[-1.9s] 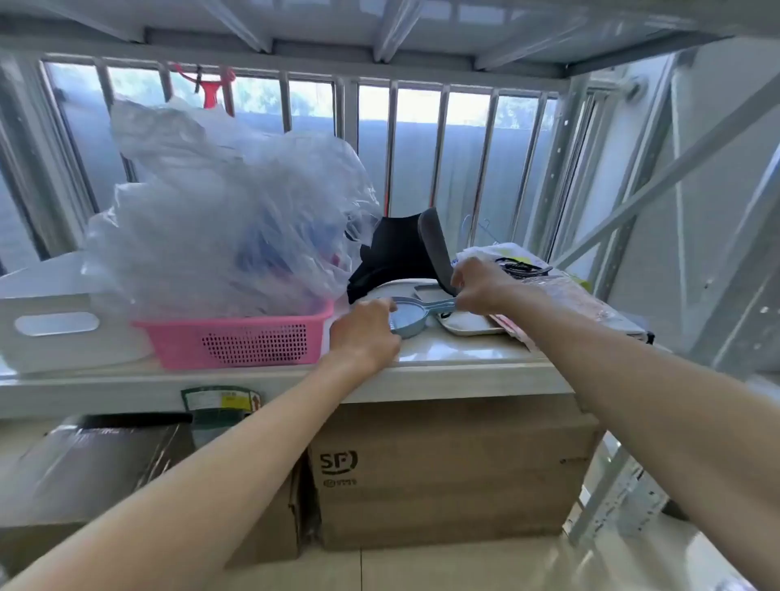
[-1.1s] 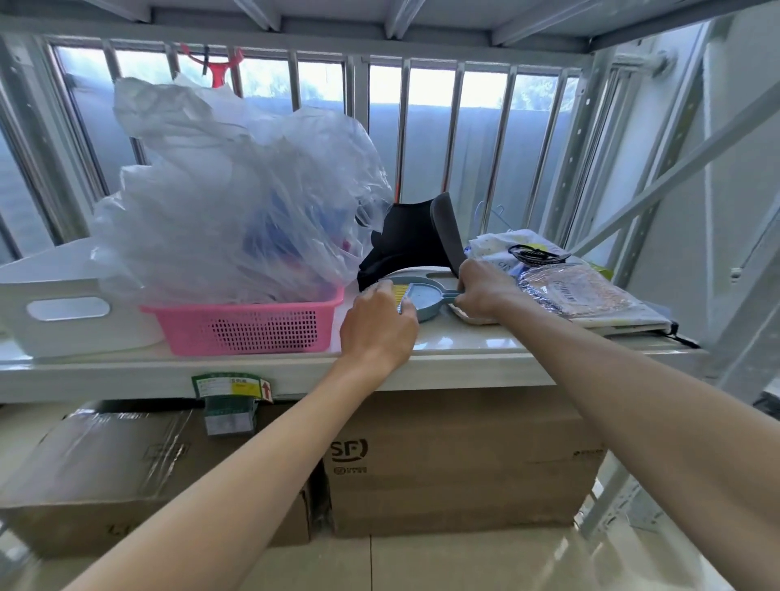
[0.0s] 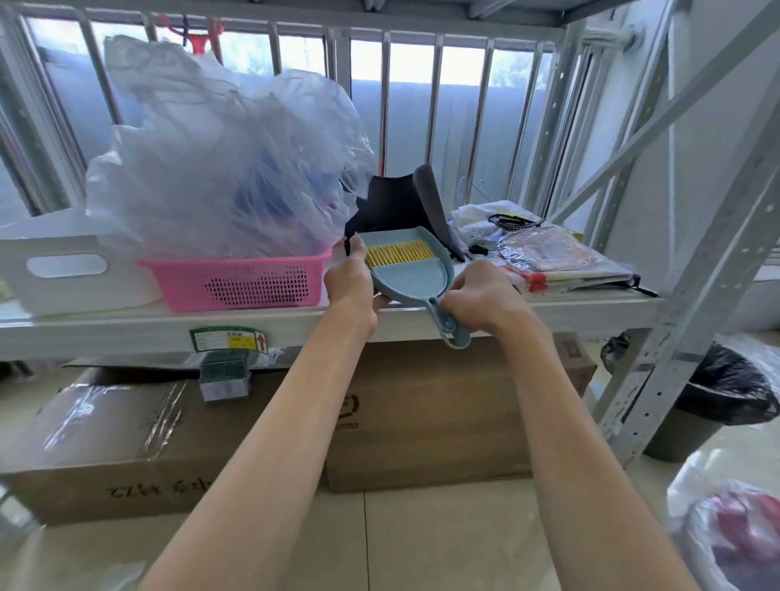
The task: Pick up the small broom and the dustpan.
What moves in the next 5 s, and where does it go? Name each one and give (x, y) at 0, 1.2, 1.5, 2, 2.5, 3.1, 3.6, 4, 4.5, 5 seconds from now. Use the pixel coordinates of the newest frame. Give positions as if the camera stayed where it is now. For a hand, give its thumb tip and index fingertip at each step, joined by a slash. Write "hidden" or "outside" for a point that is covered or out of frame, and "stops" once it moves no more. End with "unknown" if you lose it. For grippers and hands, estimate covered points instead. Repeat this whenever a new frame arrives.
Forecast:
small blue dustpan: (412, 268) (435, 234) (435, 239) (414, 250) (411, 273) (417, 278) (423, 282) (422, 284) (414, 217) (412, 275)
small blue broom with yellow bristles: (411, 273) (434, 247) (434, 247) (496, 228) (485, 230) (469, 234) (470, 247) (458, 253) (448, 188) (454, 227)
left hand: (363, 239)/(369, 253) (383, 209)/(407, 212) (384, 211)/(396, 212) (371, 232)/(372, 234) (357, 251)/(333, 259) (396, 266)/(336, 264) (408, 283)/(398, 263) (414, 294)/(414, 286) (401, 223)/(402, 209) (406, 286)/(393, 250)
right hand: (446, 302)/(448, 307) (445, 297)/(448, 304) (452, 302)/(453, 307) (511, 278)/(509, 293) (498, 278)/(494, 286) (491, 273)/(488, 269) (491, 286)/(487, 280) (482, 289)/(479, 285) (472, 230)/(466, 229) (479, 262)/(472, 273)

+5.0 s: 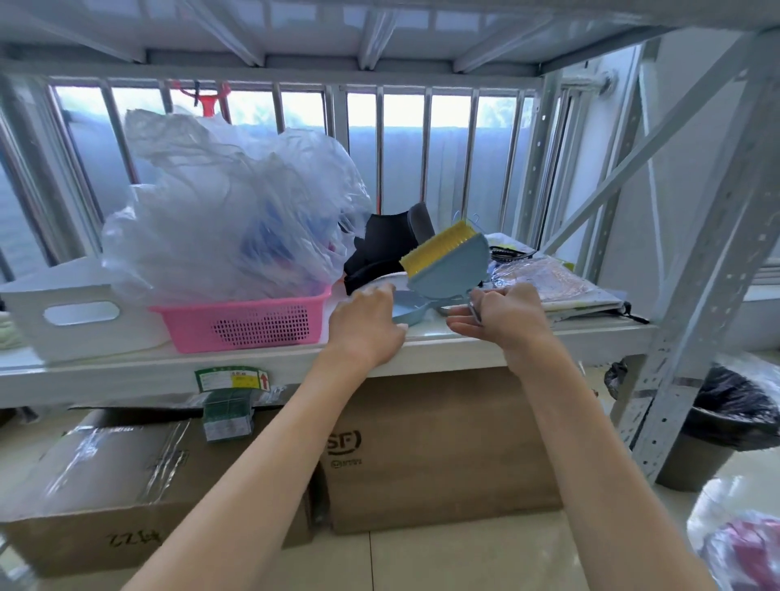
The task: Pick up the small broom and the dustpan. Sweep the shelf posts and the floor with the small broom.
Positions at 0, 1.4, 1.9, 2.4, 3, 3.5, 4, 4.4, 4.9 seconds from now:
small blue dustpan: (409, 307) (298, 337) hidden hidden hidden hidden hidden hidden hidden
small blue broom with yellow bristles: (448, 263) (64, 480) (9, 524) outside outside outside outside outside outside
left hand: (404, 318)/(393, 284) (2, 530)/outside outside outside outside outside outside outside outside
right hand: (472, 295)/(466, 306) (123, 461)/(114, 452) (42, 501)/(47, 490) (4, 545)/outside (6, 563)/(17, 545) outside outside outside outside

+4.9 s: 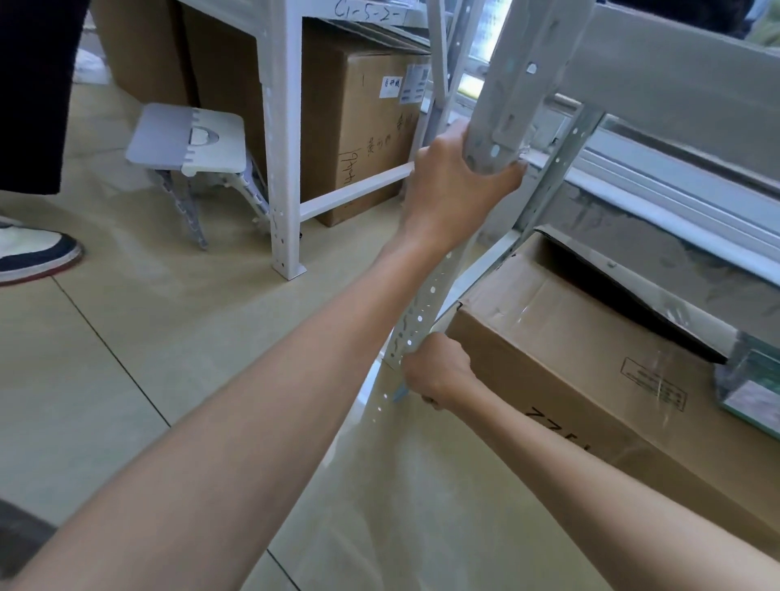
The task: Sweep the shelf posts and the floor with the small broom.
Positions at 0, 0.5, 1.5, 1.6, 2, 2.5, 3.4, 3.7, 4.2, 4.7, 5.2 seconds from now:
small blue broom with yellow bristles: (401, 390) (436, 334) (444, 319) (448, 312) (447, 321) (438, 338) (455, 309) (443, 326) (445, 323) (448, 319) (421, 384)
left hand: (522, 165)/(490, 151) (520, 165)/(492, 147) (525, 160)/(492, 144) (524, 162)/(492, 146) (520, 162)/(491, 151) (528, 158)/(493, 140) (517, 159)/(484, 145) (519, 158)/(483, 147) (526, 158)/(486, 138) (521, 161)/(482, 146) (528, 158)/(487, 135)
right hand: (418, 366)/(418, 371) (421, 366)/(413, 373) (426, 357)/(416, 359) (432, 351)/(421, 352) (427, 357)/(421, 351) (409, 366)/(412, 364) (438, 336)/(430, 337) (424, 365)/(414, 359) (411, 387)/(408, 387) (422, 355)/(419, 355) (427, 385)/(423, 389)

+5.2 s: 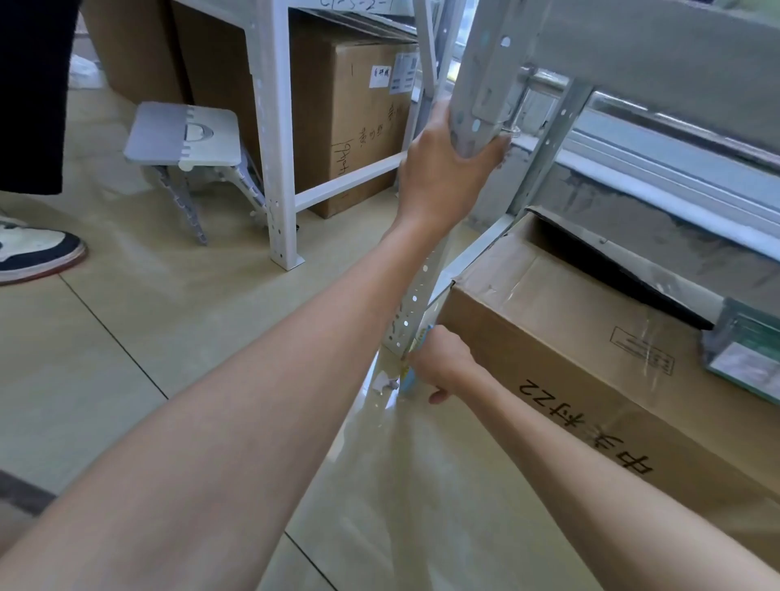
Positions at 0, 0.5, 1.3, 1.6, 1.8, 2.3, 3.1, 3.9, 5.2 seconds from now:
small blue broom with yellow bristles: (417, 359) (444, 290) (425, 336) (417, 341) (447, 287) (417, 342) (421, 359) (432, 323) hidden
right hand: (423, 360)/(419, 364) (435, 332)/(429, 335) (433, 369)/(424, 369) (437, 318)/(429, 323) (438, 318)/(426, 315) (428, 317)/(422, 319) (431, 336)/(424, 338) (429, 361)/(421, 361) (454, 380)/(446, 379)

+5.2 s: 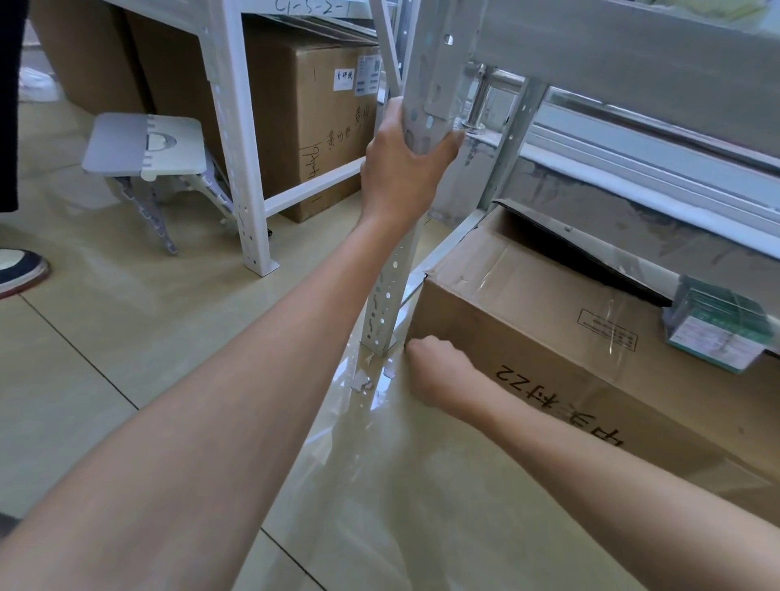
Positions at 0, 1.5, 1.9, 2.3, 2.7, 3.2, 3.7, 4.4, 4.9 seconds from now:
small blue broom with yellow bristles: hidden (343, 389) (367, 377) (446, 409) (474, 420) (467, 409) (428, 416) (517, 458) (577, 499)
left hand: (460, 131)/(427, 115) (458, 133)/(424, 127) (461, 130)/(425, 118) (468, 129)/(432, 109) (467, 133)/(419, 111) (589, 306)/(586, 259) (644, 346)/(631, 286) (752, 376)/(746, 308) outside
right hand: (430, 372)/(422, 372) (374, 374)/(375, 392) (400, 381)/(402, 390) (478, 411)/(480, 429) (513, 412)/(507, 425) (505, 399)/(499, 422) (465, 405)/(462, 414) (558, 463)/(553, 468) (621, 514)/(618, 525)

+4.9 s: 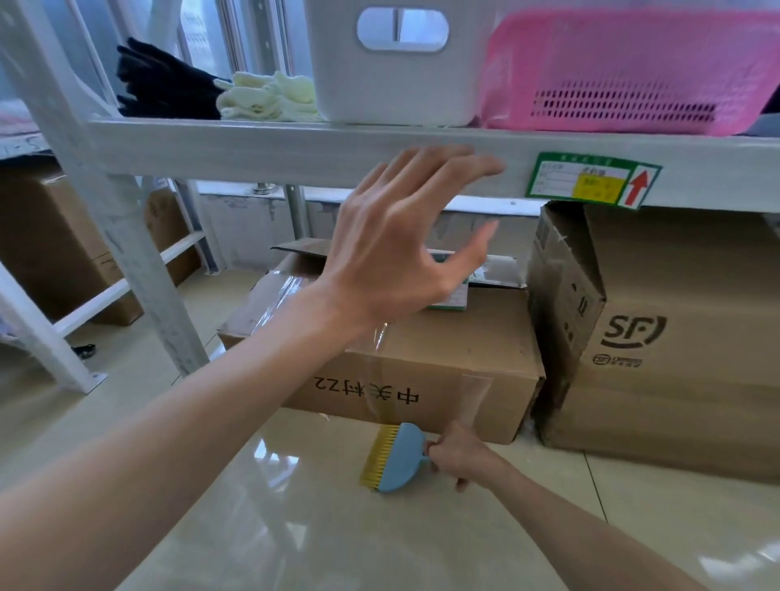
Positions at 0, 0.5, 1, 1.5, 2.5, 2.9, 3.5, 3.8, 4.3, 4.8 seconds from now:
small blue broom with yellow bristles: (396, 457) (420, 465) (444, 467) (322, 430) (375, 434) (380, 451) (429, 452) (384, 469) (437, 476) (514, 474)
left hand: (487, 213)/(485, 166) (557, 210)/(551, 139) (549, 188)/(538, 136) (543, 193)/(531, 141) (537, 188)/(527, 137) stops
right hand: (425, 451)/(435, 461) (449, 457)/(460, 474) (478, 455)/(484, 480) (353, 421)/(349, 433) (403, 412)/(409, 434) (408, 434)/(412, 455) (458, 434)/(467, 452) (415, 451)/(426, 467) (463, 458)/(485, 478) (539, 452)/(559, 465)

